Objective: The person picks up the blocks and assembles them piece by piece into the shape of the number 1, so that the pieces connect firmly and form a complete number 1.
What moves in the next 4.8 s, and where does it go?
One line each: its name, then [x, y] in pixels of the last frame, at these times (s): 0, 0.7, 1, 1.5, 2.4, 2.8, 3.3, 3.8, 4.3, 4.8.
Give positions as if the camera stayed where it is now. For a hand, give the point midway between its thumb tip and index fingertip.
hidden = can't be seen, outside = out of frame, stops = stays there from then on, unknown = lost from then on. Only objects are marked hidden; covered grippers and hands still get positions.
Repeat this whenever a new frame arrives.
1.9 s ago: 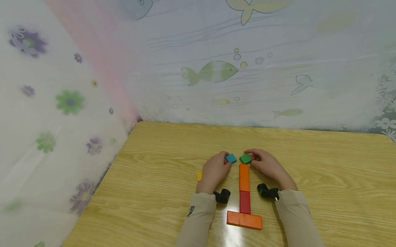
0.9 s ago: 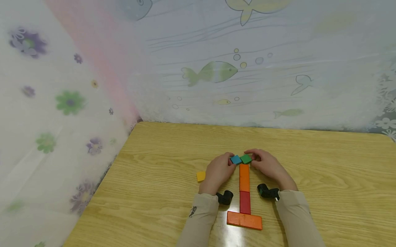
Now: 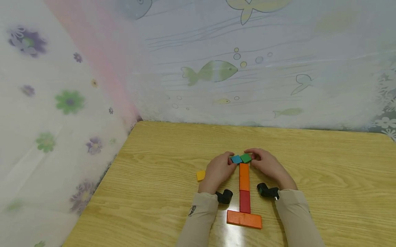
left hand: [233, 159] [234, 160] [234, 160] [234, 160] [232, 158] [222, 158] [206, 161] [201, 166] [203, 171] [207, 172]

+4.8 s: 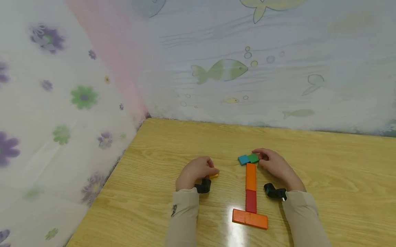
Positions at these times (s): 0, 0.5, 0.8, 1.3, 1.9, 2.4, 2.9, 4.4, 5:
yellow square block: [214, 175] [221, 176] [225, 174] [232, 170] [232, 170] [232, 168] [233, 165] [237, 163] [237, 163]
left hand: [214, 171] [220, 171] [226, 174] [232, 173] [231, 172] [230, 169] [231, 166] [234, 164] [235, 164]

